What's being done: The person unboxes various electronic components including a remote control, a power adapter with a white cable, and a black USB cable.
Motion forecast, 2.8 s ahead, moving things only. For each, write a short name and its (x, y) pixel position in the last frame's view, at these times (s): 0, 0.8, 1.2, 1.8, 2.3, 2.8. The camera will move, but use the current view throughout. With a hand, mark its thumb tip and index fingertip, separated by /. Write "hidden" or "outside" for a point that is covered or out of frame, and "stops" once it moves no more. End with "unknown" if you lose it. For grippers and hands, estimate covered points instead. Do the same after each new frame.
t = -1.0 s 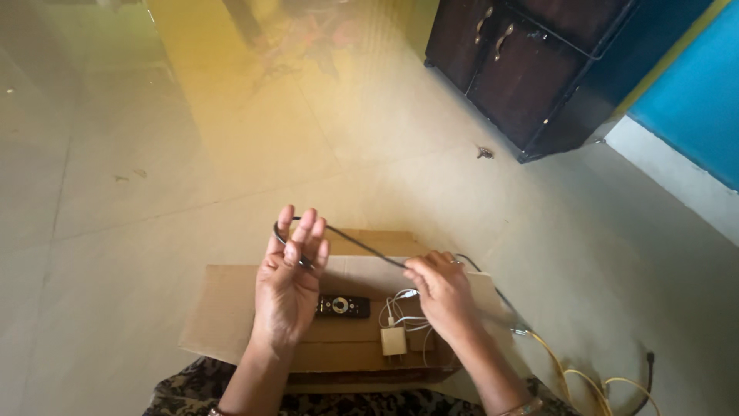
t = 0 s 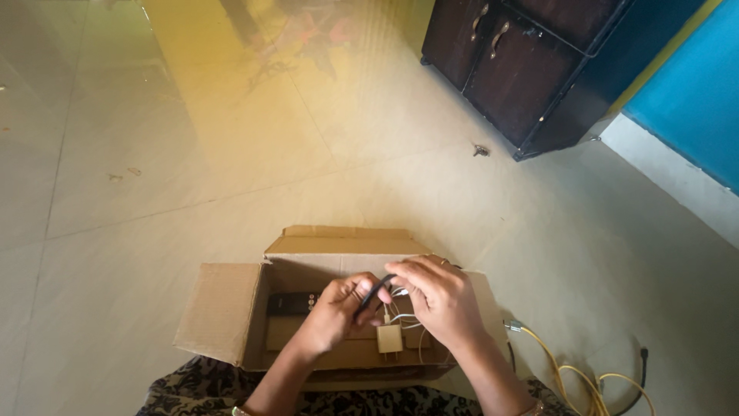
black USB cable: (375, 289) (362, 248) (347, 246) (341, 261) (339, 259) (357, 262)
left hand: (368, 279)/(387, 298) (321, 253)/(347, 266) (287, 242)/(316, 244) (289, 245)/(320, 234) (280, 248)/(309, 233) (372, 285)/(370, 265)
right hand: (399, 270)/(388, 269) (394, 267)/(389, 243) (380, 286)/(373, 270) (382, 292)/(369, 273) (389, 299)/(376, 289) (372, 317)/(374, 307)

